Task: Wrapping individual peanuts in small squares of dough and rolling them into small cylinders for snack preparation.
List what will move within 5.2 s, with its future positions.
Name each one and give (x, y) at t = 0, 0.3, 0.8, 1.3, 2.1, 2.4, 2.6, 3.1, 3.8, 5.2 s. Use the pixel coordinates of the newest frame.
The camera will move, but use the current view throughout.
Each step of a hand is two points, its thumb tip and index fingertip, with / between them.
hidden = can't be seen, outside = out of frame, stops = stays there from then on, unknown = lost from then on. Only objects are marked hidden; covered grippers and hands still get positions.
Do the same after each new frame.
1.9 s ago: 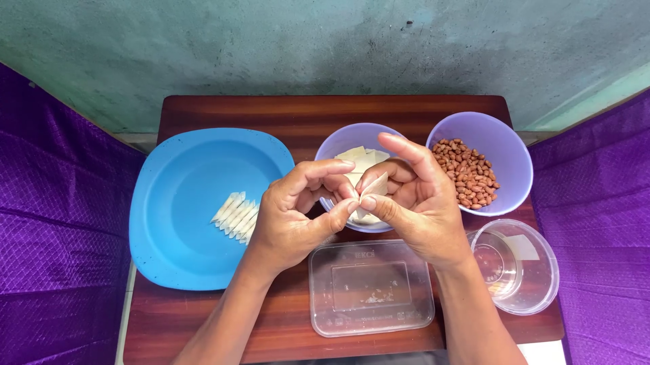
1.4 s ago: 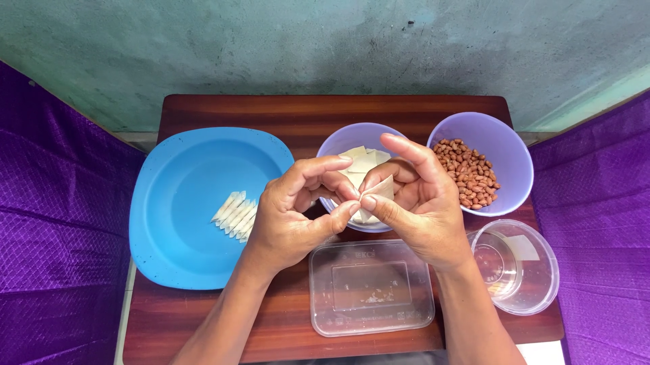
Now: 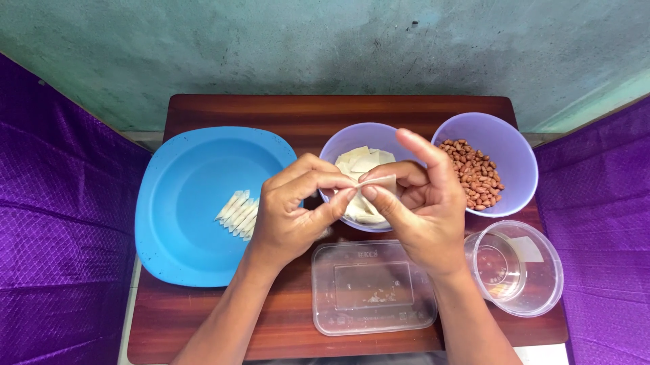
pale dough square: (374, 187) (378, 185) (377, 191) (376, 191) (379, 189) (381, 188) (378, 189) (383, 193) (385, 194) (404, 214)
left hand: (353, 198)/(353, 187) (356, 206)/(358, 194) (351, 203)/(350, 194) (347, 206)/(348, 197) (340, 203)/(356, 203) (341, 201)/(353, 201) (338, 200)/(352, 203) (335, 211)/(359, 209) (336, 216)/(358, 208) (353, 237)/(344, 243)
right hand: (369, 196)/(404, 134) (370, 198)/(400, 132) (361, 201)/(394, 139) (359, 204)/(385, 138) (360, 191)/(378, 131) (360, 191)/(375, 132) (358, 193)/(372, 135) (360, 193)/(381, 142) (362, 195)/(386, 140) (385, 215)/(400, 178)

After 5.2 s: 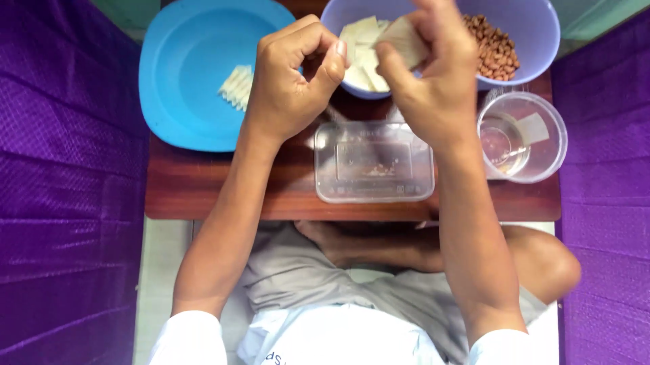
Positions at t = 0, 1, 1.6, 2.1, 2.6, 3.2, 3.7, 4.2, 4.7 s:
pale dough square: (403, 43) (405, 112) (407, 98) (414, 117) (412, 127) (412, 127) (417, 131) stops
left hand: (347, 49)/(340, 72) (364, 109)/(348, 129) (360, 93)/(343, 115) (335, 114)/(352, 130) (323, 120)/(352, 129) (326, 123)/(353, 128) (329, 126)/(356, 129) (326, 123)/(352, 127) (323, 123)/(349, 126)
right hand: (384, 51)/outside (388, 114)/(414, 61) (392, 98)/(425, 49) (404, 110)/(431, 63) (404, 122)/(431, 81) (406, 126)/(435, 83) (410, 128)/(440, 90) (410, 127)/(437, 95) (414, 126)/(444, 89)

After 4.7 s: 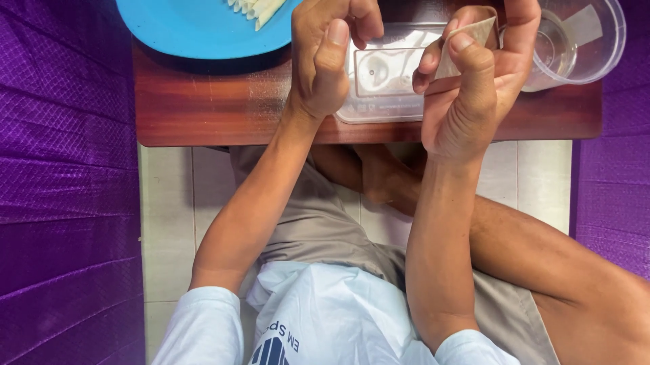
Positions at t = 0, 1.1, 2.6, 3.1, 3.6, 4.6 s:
pale dough square: (468, 43) (451, 31) (454, 46) (437, 38) (454, 14) outside
left hand: (346, 29)/(378, 39) (343, 16)/(382, 14) unknown
right hand: (462, 38)/outside (453, 17)/outside (464, 26)/outside (443, 8)/outside (445, 9)/(444, 8) outside

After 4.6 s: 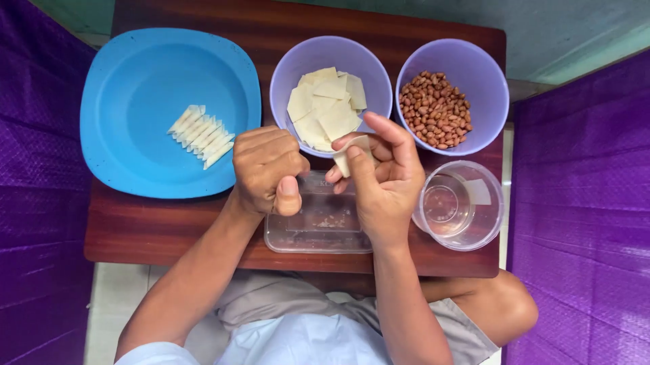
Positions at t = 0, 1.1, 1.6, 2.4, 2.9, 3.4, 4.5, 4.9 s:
pale dough square: (351, 153) (333, 102) (333, 109) (331, 116) (329, 120) (327, 131) (320, 125) (331, 126)
left hand: (303, 175)/(296, 180) (314, 108)/(311, 95) (313, 122)/(315, 107) (308, 123)/(303, 115) (306, 127)/(299, 118) (301, 131)/(297, 118) (297, 116)/(293, 114) (301, 120)/(297, 95)
right hand: (353, 152)/(370, 117) (336, 110)/(349, 70) (330, 115)/(330, 97) (328, 129)/(326, 113) (323, 132)/(318, 118) (314, 132)/(317, 127) (313, 130)/(311, 129) (323, 129)/(327, 121)

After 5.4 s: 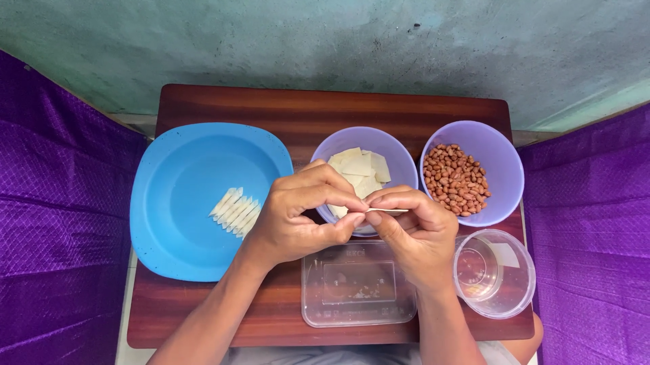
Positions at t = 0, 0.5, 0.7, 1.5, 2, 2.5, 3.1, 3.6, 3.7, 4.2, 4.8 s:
pale dough square: (384, 210) (386, 219) (382, 220) (383, 218) (383, 219) (379, 219) (381, 220) (380, 222) (373, 216) (355, 203) (350, 181)
left hand: (361, 215)/(362, 215) (356, 219)/(358, 216) (355, 216)/(356, 214) (354, 217)/(356, 216) (354, 215)/(356, 218) (351, 212)/(352, 217) (350, 215)/(351, 220) (350, 217)/(352, 220) (352, 216)/(351, 219) (350, 198)/(349, 199) (348, 194)/(351, 200)
right hand: (366, 215)/(373, 209) (360, 222)/(373, 214) (359, 218)/(368, 213) (365, 218)/(372, 213) (364, 219)/(373, 214) (361, 220)/(370, 213) (362, 222)/(370, 216) (360, 223)/(369, 215) (358, 217)/(372, 195) (366, 203)/(391, 179) (366, 204)/(398, 166)

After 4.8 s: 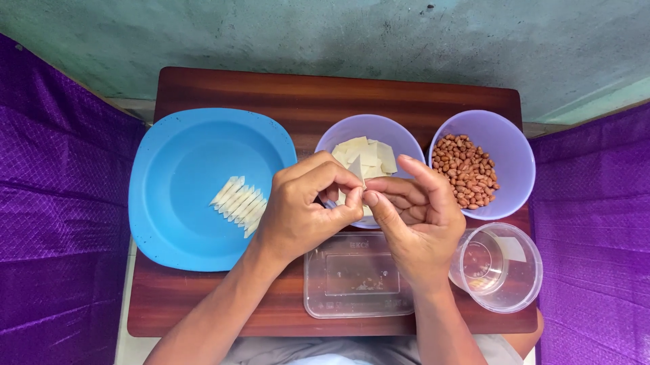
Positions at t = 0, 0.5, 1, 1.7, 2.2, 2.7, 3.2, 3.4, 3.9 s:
pale dough square: (357, 172) (368, 180) (371, 185) (369, 186) (363, 188) (367, 189) (373, 188) (377, 192) (387, 204)
left hand: (355, 186)/(359, 192) (358, 188)/(354, 191) (365, 183)/(365, 185) (364, 184)/(363, 183) (347, 174)/(347, 177) (353, 180)/(352, 183) (372, 200)/(366, 195) (359, 185)/(358, 193) (346, 169)/(346, 184)
right hand: (373, 196)/(408, 157) (382, 192)/(412, 155) (378, 195)/(406, 159) (380, 190)/(400, 158) (384, 196)/(406, 161) (384, 194)/(400, 162) (374, 200)/(400, 160) (382, 201)/(408, 161) (393, 215)/(418, 172)

